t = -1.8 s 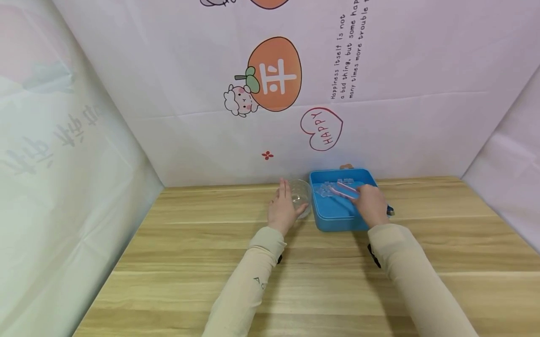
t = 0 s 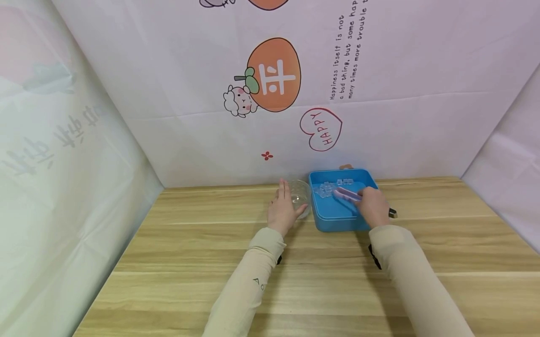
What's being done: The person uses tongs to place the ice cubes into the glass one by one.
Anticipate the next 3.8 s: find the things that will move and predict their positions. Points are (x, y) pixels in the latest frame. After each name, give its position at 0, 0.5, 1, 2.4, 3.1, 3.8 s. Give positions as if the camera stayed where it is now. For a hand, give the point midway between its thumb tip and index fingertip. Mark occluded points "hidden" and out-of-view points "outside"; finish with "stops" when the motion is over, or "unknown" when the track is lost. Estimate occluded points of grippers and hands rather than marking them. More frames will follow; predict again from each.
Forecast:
pink tongs: (348, 196) (351, 189) (337, 182) (339, 190) (335, 196) (331, 197)
clear ice cube: (335, 192) (337, 184) (320, 177) hidden hidden hidden
right hand: (362, 198) (363, 194) (351, 186) (351, 194) (348, 198) (344, 199)

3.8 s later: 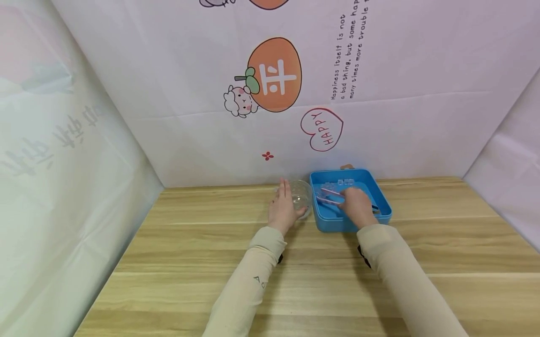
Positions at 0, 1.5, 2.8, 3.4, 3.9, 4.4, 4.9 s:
pink tongs: (332, 198) (327, 180) (324, 184) (329, 183) (329, 183) (323, 186) (315, 187)
clear drinking glass: (298, 200) (298, 200) (298, 200) (298, 200) (297, 200) (286, 201) (274, 201)
clear ice cube: (320, 194) (308, 176) hidden hidden hidden hidden hidden
left hand: (302, 194) (302, 194) (303, 194) (303, 195) (300, 195) (288, 196) (278, 196)
right hand: (345, 199) (340, 184) (336, 187) (344, 187) (343, 188) (337, 190) (327, 192)

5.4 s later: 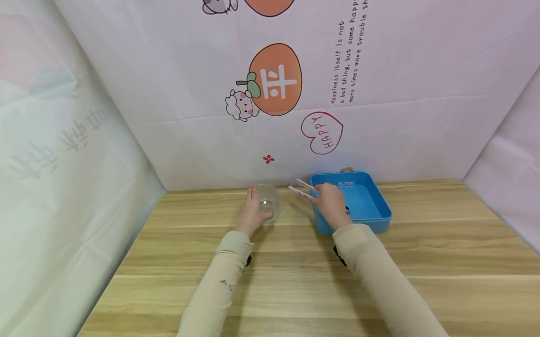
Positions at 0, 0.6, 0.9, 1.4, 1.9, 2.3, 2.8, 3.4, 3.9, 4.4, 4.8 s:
pink tongs: (305, 190) (291, 193) (289, 194) (285, 196) (283, 197) (282, 198) (282, 199) (283, 190) (285, 178) (278, 191) (277, 194)
clear ice cube: (281, 193) (281, 193) (281, 193) (281, 193) (281, 193) (274, 192) (273, 193) (274, 184) (271, 172) (262, 188) (262, 192)
right hand: (316, 195) (302, 199) (300, 201) (296, 202) (294, 203) (293, 204) (292, 202) (293, 194) (295, 181) (289, 193) (288, 197)

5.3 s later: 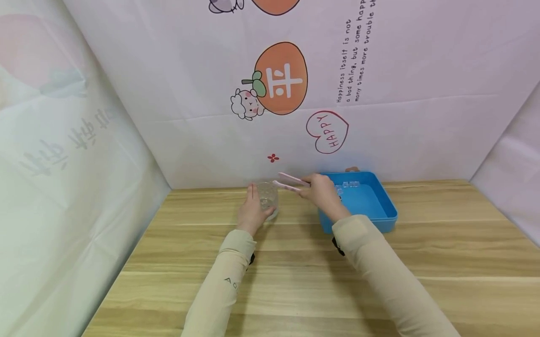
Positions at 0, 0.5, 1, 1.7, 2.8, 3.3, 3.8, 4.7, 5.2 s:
pink tongs: (293, 183) (331, 173) (350, 187) (351, 196) (349, 196) (350, 195) (359, 187) (327, 194) (327, 199)
clear drinking glass: (265, 200) (269, 200) (275, 202) (286, 202) (304, 204) stops
clear ice cube: hidden hidden hidden (339, 191) (337, 191) (338, 190) (344, 180) (310, 190) (309, 195)
left hand: (270, 196) (275, 196) (281, 195) (292, 197) (309, 198) stops
right hand: (305, 187) (341, 177) (361, 190) (363, 199) (360, 200) (362, 199) (370, 190) (341, 197) (340, 202)

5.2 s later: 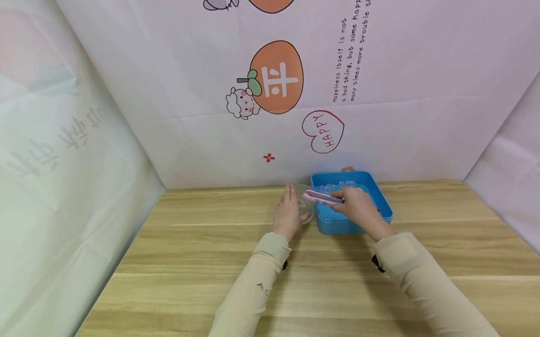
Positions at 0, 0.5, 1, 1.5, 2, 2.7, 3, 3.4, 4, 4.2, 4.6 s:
pink tongs: (323, 198) (323, 197) (325, 191) (342, 184) (338, 195) (336, 198) (336, 198) (336, 199) (343, 193) (350, 189) (347, 180)
clear ice cube: hidden hidden hidden hidden hidden (325, 193) (324, 194) (325, 196) (328, 188) (335, 183) (331, 173)
right hand: (336, 202) (335, 202) (338, 196) (354, 188) (350, 199) (349, 203) (349, 202) (349, 202) (356, 198) (361, 194) (359, 184)

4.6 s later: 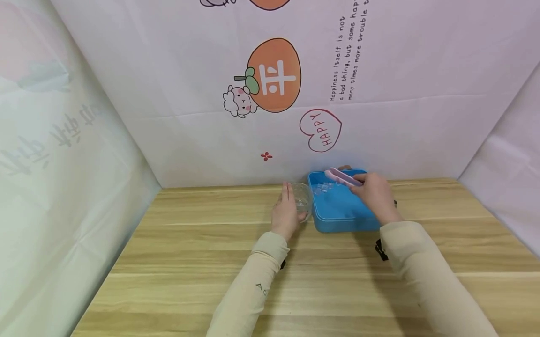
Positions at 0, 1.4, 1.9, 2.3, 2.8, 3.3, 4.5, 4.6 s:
pink tongs: (344, 179) (318, 195) (317, 195) (328, 183) (340, 190) (337, 194) (339, 191) (341, 190)
clear ice cube: (328, 172) (301, 192) hidden hidden hidden hidden hidden hidden
right hand: (356, 183) (330, 198) (331, 198) (341, 189) (352, 194) stops

